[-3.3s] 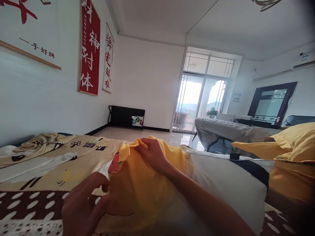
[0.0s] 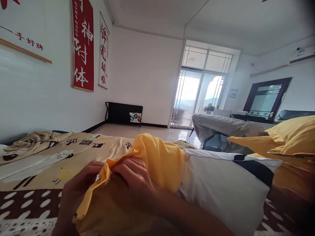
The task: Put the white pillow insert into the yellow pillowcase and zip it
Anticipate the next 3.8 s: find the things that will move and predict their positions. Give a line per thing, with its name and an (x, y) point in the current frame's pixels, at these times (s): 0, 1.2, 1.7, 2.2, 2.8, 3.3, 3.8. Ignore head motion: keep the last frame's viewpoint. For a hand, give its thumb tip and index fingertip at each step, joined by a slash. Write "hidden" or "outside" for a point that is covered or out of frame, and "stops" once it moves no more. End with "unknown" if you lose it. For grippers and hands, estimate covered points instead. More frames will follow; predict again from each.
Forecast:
yellow pillowcase: (145, 170) (145, 170) (136, 178) (135, 174) (140, 173) (137, 174) (133, 173)
right hand: (113, 175)/(109, 177) (114, 170)/(112, 173) (126, 146)/(124, 135) (141, 132)/(147, 138) (146, 130)/(155, 137) (151, 134)/(158, 136) (170, 143)/(172, 142)

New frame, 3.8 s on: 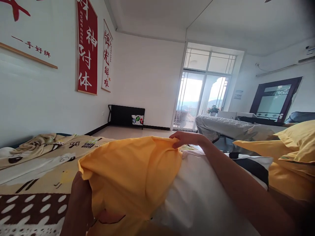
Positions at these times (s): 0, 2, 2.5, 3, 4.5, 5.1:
yellow pillowcase: (133, 180) (139, 171) (146, 175) (164, 170) (150, 176) (152, 179)
white pillow insert: (207, 193) (206, 187) (200, 186) (202, 183) stops
left hand: (100, 163)/(100, 166) (94, 173)/(94, 169) (110, 163)/(110, 161) (116, 168)/(113, 170) (127, 168)/(129, 180) (128, 174)/(123, 183)

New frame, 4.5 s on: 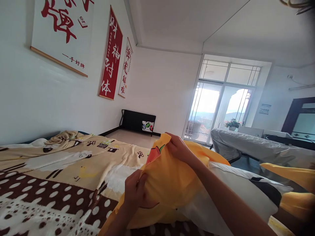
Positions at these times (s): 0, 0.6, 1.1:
yellow pillowcase: (167, 184) (171, 187) (172, 190)
left hand: (145, 172)/(145, 185) (145, 178)/(140, 187) (144, 178)/(146, 174)
right hand: (163, 139)/(169, 145) (167, 145)/(174, 148) (160, 148)/(168, 152)

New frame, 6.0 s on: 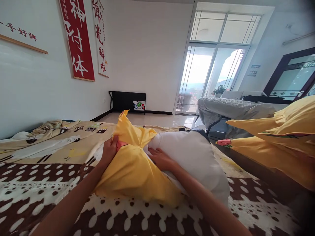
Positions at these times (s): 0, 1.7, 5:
white pillow insert: (190, 164) (180, 154) (237, 208)
right hand: (150, 164)/(144, 153) (159, 157)/(158, 157) (132, 128)/(137, 133)

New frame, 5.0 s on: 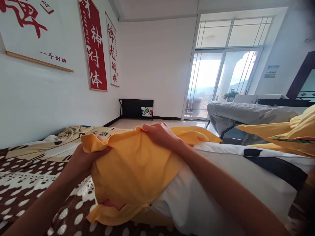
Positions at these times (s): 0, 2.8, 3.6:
left hand: (112, 147)/(107, 143) (115, 150)/(111, 147) (114, 146)/(110, 151)
right hand: (142, 131)/(146, 136) (114, 150)/(120, 155) (115, 146)/(120, 152)

